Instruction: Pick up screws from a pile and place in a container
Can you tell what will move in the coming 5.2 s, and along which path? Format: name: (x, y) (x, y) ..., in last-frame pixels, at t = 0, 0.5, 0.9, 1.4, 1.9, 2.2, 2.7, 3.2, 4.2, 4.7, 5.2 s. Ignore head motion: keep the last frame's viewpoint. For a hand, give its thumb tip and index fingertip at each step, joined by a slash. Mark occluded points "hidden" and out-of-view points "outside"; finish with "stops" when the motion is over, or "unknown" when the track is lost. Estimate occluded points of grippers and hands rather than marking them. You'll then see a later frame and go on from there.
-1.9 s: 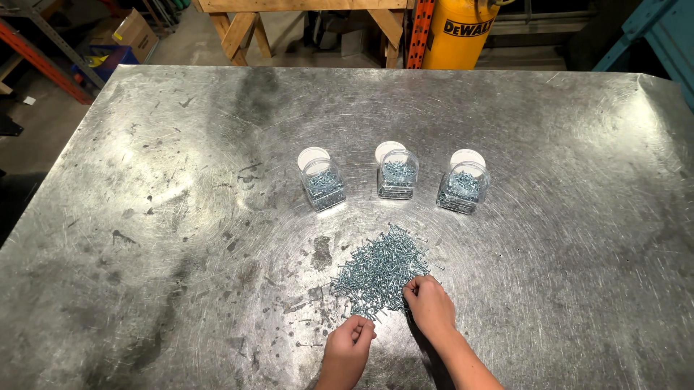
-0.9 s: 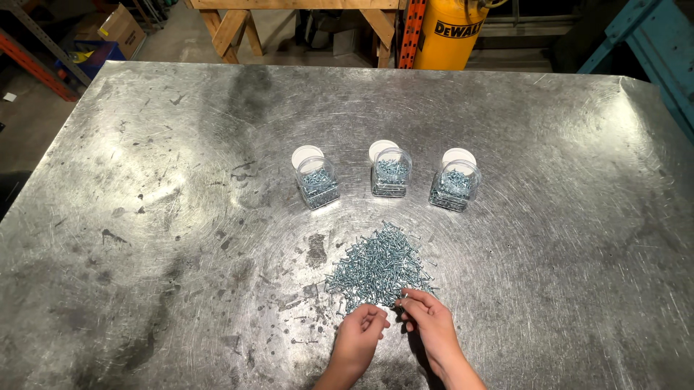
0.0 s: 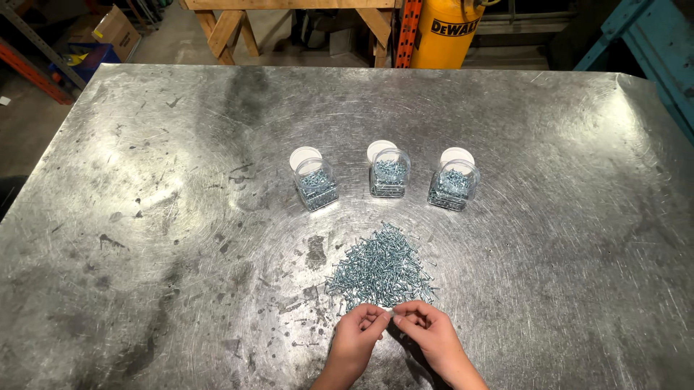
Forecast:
small silver screw: (390, 313) (428, 278) (468, 183) hidden hidden hidden hidden hidden hidden hidden hidden
small silver screw: hidden hidden hidden hidden hidden (394, 293) (395, 298) (379, 312) (385, 298) (334, 182) hidden
left hand: (387, 316)/(387, 321) (383, 299)/(387, 311) (377, 298)/(381, 308) (361, 300)/(366, 306) (343, 333)/(340, 347) (331, 315)/(341, 321) (352, 304)/(357, 311) (377, 308)/(382, 307) (362, 295)/(369, 299) (338, 295)/(344, 302) (328, 291)/(332, 297)
right hand: (395, 320)/(393, 311) (432, 276)/(426, 278) (473, 186)/(470, 190) (425, 271)/(422, 264) (400, 303)/(402, 298) (393, 295)/(398, 298) (396, 300)/(402, 305) (382, 319)/(379, 324) (384, 298)/(385, 301) (335, 182)/(335, 188) (347, 198)/(346, 196)

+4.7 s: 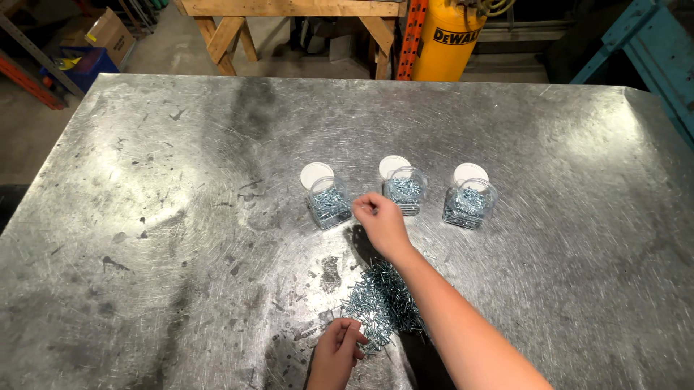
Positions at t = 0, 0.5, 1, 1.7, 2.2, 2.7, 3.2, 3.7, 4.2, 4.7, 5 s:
small silver screw: hidden hidden hidden hidden hidden hidden (346, 314) (377, 328) (388, 322) stops
left hand: (357, 323)/(363, 329) (347, 319)/(351, 325) (354, 326)/(352, 325) (341, 328)/(347, 329) (337, 324)/(334, 313) (343, 322)/(343, 320) (337, 324)/(344, 321) (378, 332)/(373, 330) (385, 328)/(384, 325) (384, 329)/(386, 328) (382, 323)/(385, 325)
right hand: (354, 206)/(353, 211) (365, 221)/(363, 218) (393, 325)/(396, 312) (394, 339)/(394, 330) (395, 341)/(395, 333) (397, 342)/(394, 336) (396, 340)/(394, 335) (382, 338)/(377, 330) (393, 329)/(391, 321) (389, 332)/(389, 327) (393, 327)/(389, 323)

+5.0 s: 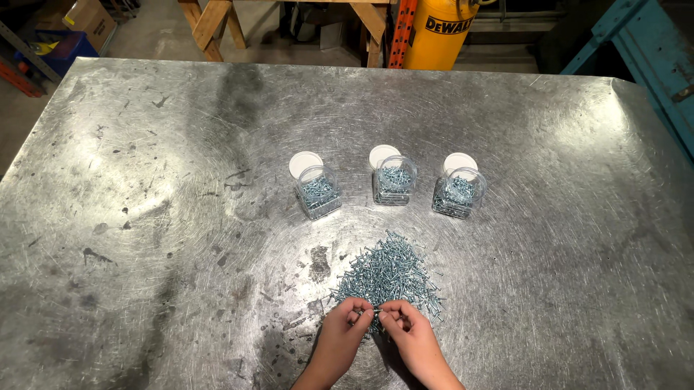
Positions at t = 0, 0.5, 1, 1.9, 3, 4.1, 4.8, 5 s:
small silver screw: (375, 311) (374, 203) hidden hidden hidden hidden hidden hidden
small silver screw: hidden hidden hidden hidden (383, 326) (477, 186) hidden hidden
left hand: (371, 312)/(374, 314) (377, 205)/(374, 202) (377, 202)/(376, 203) (356, 328)/(355, 329) (378, 331)/(379, 330) (370, 323)/(370, 324) (367, 323)/(367, 326) (370, 326)/(371, 331)
right hand: (382, 315)/(378, 311) (387, 329)/(383, 322) (395, 329)/(388, 324) (390, 341)/(383, 337) (388, 328)/(385, 337) (479, 190)/(481, 187) (432, 322)/(438, 321) (431, 324)/(435, 331)

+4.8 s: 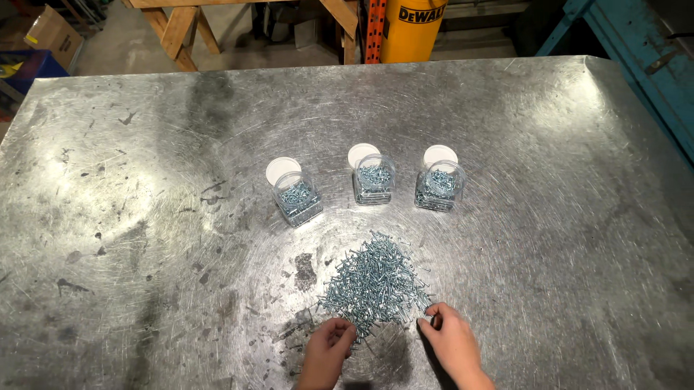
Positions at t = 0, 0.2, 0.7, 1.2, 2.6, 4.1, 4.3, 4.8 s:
small silver screw: hidden (423, 320) (398, 323) (382, 331) (376, 334) hidden hidden hidden
left hand: (355, 330)/(356, 332) (357, 333)/(359, 338) (375, 341)/(377, 344) (380, 339)/(380, 327) (373, 340)/(376, 331) (330, 342)/(331, 340) (320, 338)/(327, 335) (361, 345)/(353, 343)
right hand: (421, 322)/(427, 319) (420, 324)/(425, 330) (404, 329)/(398, 320) (386, 335)/(384, 326) (384, 334)/(383, 346) (390, 337)/(383, 342) (394, 337)/(385, 343) (378, 349)/(370, 332)

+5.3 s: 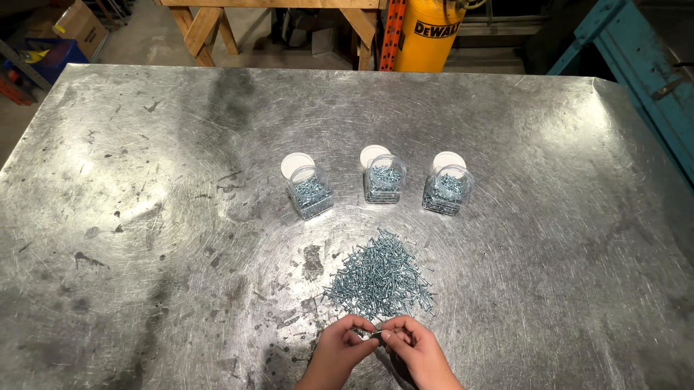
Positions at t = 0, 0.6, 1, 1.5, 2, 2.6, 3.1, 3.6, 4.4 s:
small silver screw: (377, 333) (379, 332) (378, 332) (377, 334) (378, 334) (375, 233) (376, 171) hidden hidden
left hand: (377, 341)/(374, 333) (376, 338)/(376, 330) (374, 336)/(373, 331) (375, 337)/(374, 332) (377, 339)/(375, 331) (380, 232)/(377, 234) (376, 175)/(375, 171) (340, 286)/(345, 292) (360, 320)/(363, 321)
right hand: (383, 335)/(381, 332) (384, 333)/(384, 341) (382, 340)/(380, 333) (383, 340)/(383, 335) (386, 336)/(385, 338) (405, 318)/(396, 313) (402, 335)/(396, 331) (394, 309)/(397, 311) (388, 307)/(391, 311)

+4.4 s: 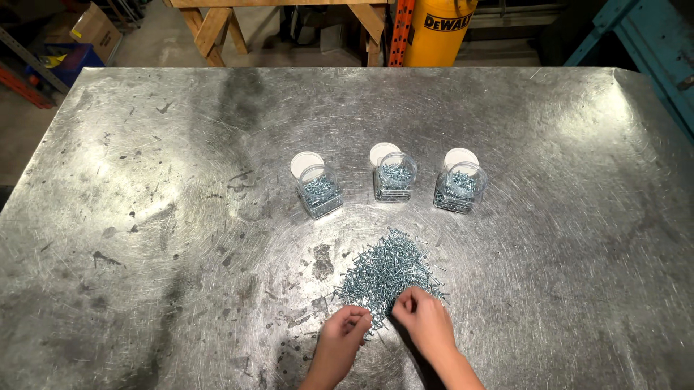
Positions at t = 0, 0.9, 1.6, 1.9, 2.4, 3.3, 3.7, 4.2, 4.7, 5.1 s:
small silver screw: (396, 303) (389, 320) (431, 284) (476, 199) hidden hidden hidden hidden hidden hidden
small silver screw: hidden hidden hidden hidden hidden (423, 304) (407, 314) (392, 327) stops
left hand: (370, 319)/(373, 321) (383, 320)/(388, 317) (378, 312)/(382, 310) (372, 310)/(375, 312) (372, 314)/(375, 318) (378, 322)/(383, 328) (387, 327)/(389, 325) (391, 328)/(393, 329) stops
right hand: (398, 306)/(401, 310) (394, 325)/(389, 327) (434, 289)/(427, 287) (481, 205)/(484, 212) (450, 251)/(447, 251) (420, 308)/(426, 305) (407, 319)/(402, 319) (393, 336)/(385, 333) (401, 328)/(395, 326) (400, 328)/(397, 331)

